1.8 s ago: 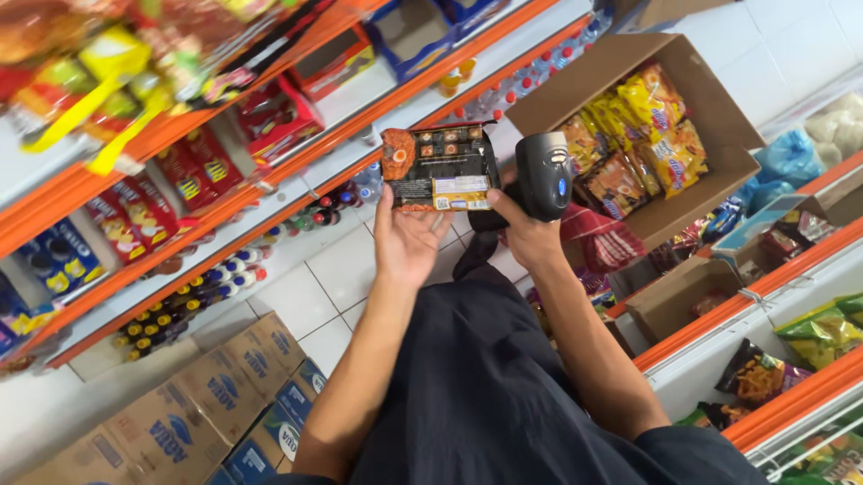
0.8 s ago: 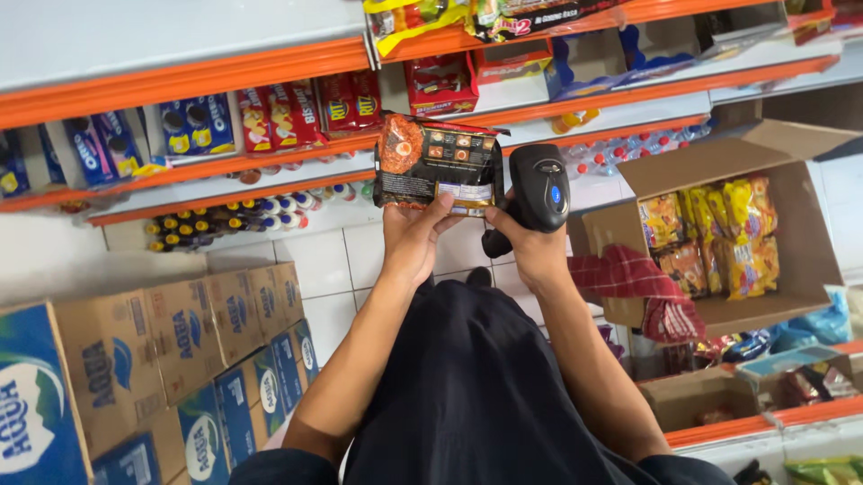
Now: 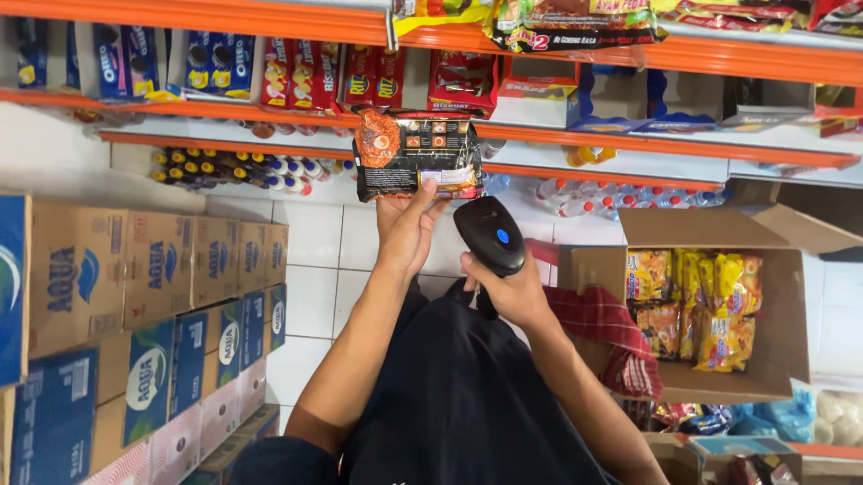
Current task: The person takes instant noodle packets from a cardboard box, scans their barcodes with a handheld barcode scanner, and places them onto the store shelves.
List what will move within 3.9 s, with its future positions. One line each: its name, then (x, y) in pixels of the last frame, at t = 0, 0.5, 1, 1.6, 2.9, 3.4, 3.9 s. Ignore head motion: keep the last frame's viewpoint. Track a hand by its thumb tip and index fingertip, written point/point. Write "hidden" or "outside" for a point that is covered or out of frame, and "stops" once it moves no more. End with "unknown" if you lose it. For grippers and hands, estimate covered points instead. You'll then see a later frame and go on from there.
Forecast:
black handheld barcode scanner: (489, 234) (467, 214) (409, 56) (385, 3) (400, 112) (543, 291) (613, 319)
black and orange noodle packet: (418, 158) (373, 148) (286, 39) outside outside hidden hidden
left hand: (431, 183)/(431, 169) (395, 173)/(382, 160) (267, 69)/(265, 34) outside (328, 47)/(320, 35) (510, 263)/(520, 261) (541, 335)/(554, 335)
right hand: (464, 260)/(469, 260) (438, 241)/(439, 226) (347, 96)/(381, 54) (338, 9)/outside (361, 113)/(384, 75) (519, 285)/(529, 289) (592, 329)/(599, 331)

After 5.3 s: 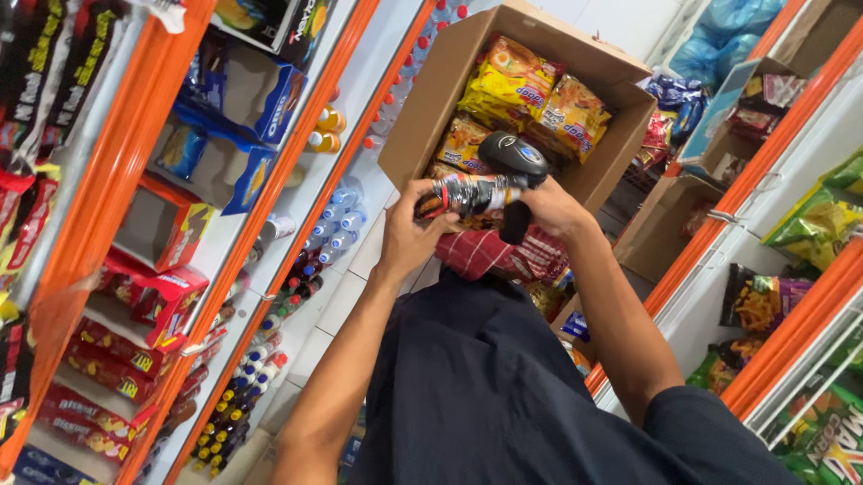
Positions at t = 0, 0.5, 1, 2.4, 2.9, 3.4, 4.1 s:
black handheld barcode scanner: (512, 156) (521, 137) (497, 124) (318, 251) (257, 335) (230, 389) (50, 425)
black and orange noodle packet: (468, 198) (435, 199) (392, 166) (220, 286) (164, 349) (138, 370) (33, 434)
left hand: (455, 215)/(443, 186) (416, 185)/(418, 179) (350, 179)/(353, 160) (240, 320)/(235, 304) (180, 377)/(174, 357) (145, 399)/(142, 382) (31, 483)/outside
right hand: (503, 192)/(494, 176) (486, 183)/(495, 160) (454, 166)/(469, 144) (294, 292)/(300, 269) (256, 363)/(258, 361) (234, 422)/(246, 409) (75, 476)/(37, 419)

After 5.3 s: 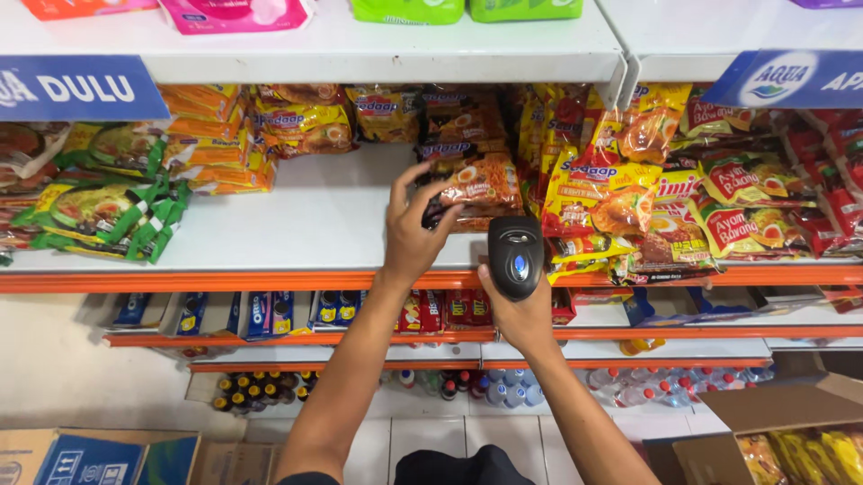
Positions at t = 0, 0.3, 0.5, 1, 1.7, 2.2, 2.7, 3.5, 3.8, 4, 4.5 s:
black handheld barcode scanner: (515, 255) (493, 235) (493, 236) (561, 361) outside outside outside outside outside (786, 483) outside
black and orange noodle packet: hidden hidden hidden hidden outside outside outside outside (723, 469) (721, 479) (753, 437)
left hand: (462, 207)/(448, 179) (461, 203)/(448, 177) (460, 202)/(447, 173) (531, 342)/(532, 340) outside outside outside outside (718, 454)/(710, 445) (718, 459)/(707, 456) (738, 445)/(720, 424)
right hand: (482, 269)/(491, 261) (465, 254)/(477, 237) (460, 255)/(468, 243) (533, 378)/(539, 361) outside outside outside outside outside outside/(759, 483) outside/(795, 472)

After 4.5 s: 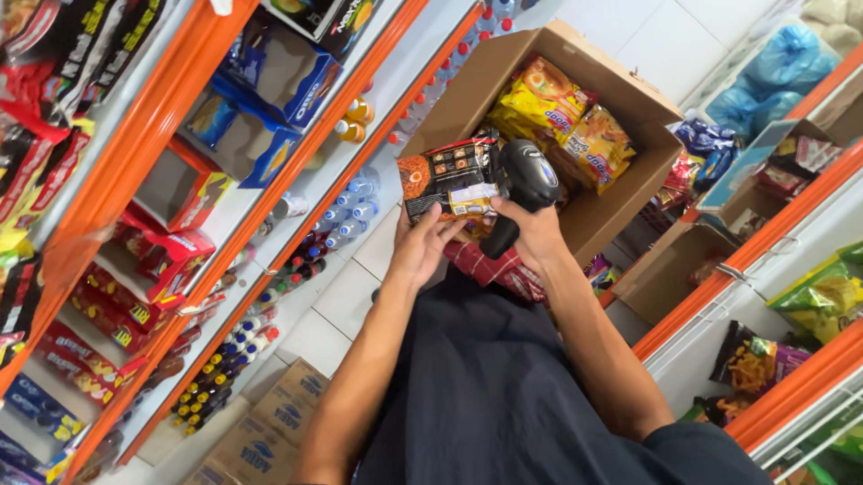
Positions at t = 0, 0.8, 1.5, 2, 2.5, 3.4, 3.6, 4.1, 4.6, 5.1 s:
black handheld barcode scanner: (530, 174) (527, 161) (392, 197) (252, 281) (202, 375) (8, 391) outside outside outside outside
black and orange noodle packet: (452, 179) (435, 159) (315, 214) (193, 319) (130, 375) outside outside outside outside outside
left hand: (437, 205)/(431, 181) (442, 183)/(433, 169) (320, 240)/(317, 229) (211, 336)/(203, 327) (145, 390)/(140, 376) outside outside outside outside outside
right hand: (495, 204)/(506, 175) (485, 189)/(501, 165) (364, 234)/(370, 208) (250, 309)/(253, 305) (213, 405)/(223, 396) (24, 437)/(9, 392) outside outside outside outside

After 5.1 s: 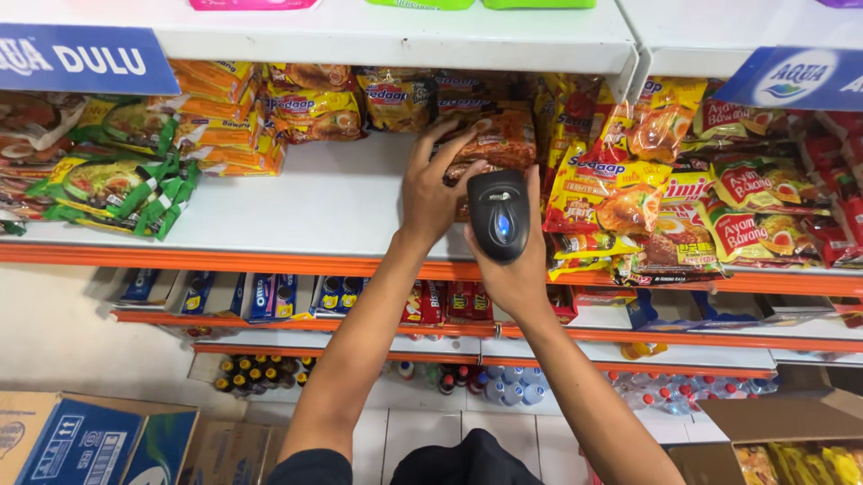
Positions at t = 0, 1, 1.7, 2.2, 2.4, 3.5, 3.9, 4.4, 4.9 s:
black handheld barcode scanner: (498, 213) (633, 360) outside outside (732, 456) outside outside outside outside
black and orange noodle packet: (488, 139) (483, 163) hidden hidden hidden hidden hidden hidden hidden
yellow and red noodle packet: (842, 463) (842, 463) (842, 463) (842, 463) (750, 454) outside outside outside outside
open cardboard box of noodles: (789, 451) (789, 451) (789, 451) (789, 451) (789, 451) outside outside outside outside
left hand: (484, 165)/(470, 131) (553, 353)/(551, 333) outside outside outside outside outside outside outside
right hand: (469, 230)/(540, 168) (591, 359)/(590, 334) outside outside (711, 457)/(751, 455) outside outside outside outside

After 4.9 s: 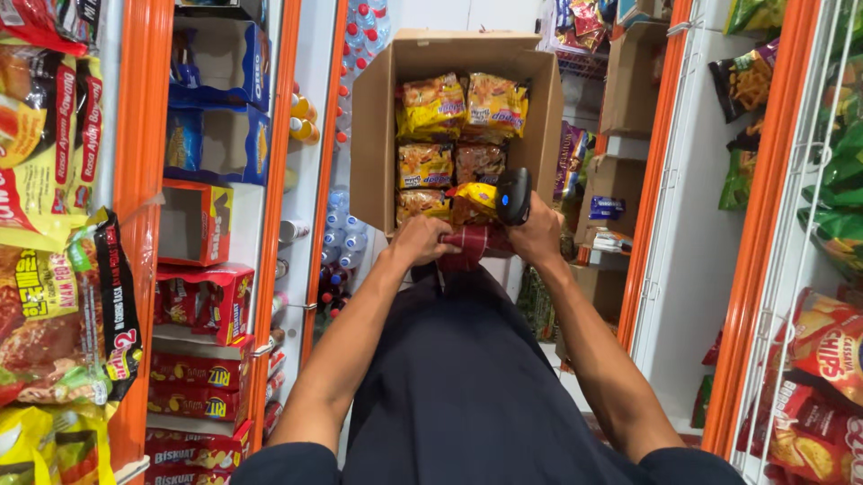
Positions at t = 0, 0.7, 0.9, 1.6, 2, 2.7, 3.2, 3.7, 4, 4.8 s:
black handheld barcode scanner: (512, 195) (519, 201) (502, 207) (312, 274) (229, 382) outside outside outside outside outside
yellow and red noodle packet: (475, 201) (453, 210) (400, 211) (238, 325) (151, 455) outside outside outside outside outside
open cardboard box of noodles: (461, 137) (409, 152) stops
red checked cloth: (475, 244) (411, 277) stops
left hand: (457, 252)/(450, 235) (436, 231)/(438, 203) (396, 244)/(389, 220) (246, 367)/(236, 348) (178, 470)/(164, 458) outside outside outside outside outside
right hand: (504, 209)/(515, 200) (490, 229)/(496, 205) (470, 230)/(475, 210) (297, 309)/(297, 290) (239, 409)/(237, 401) outside outside outside outside outside

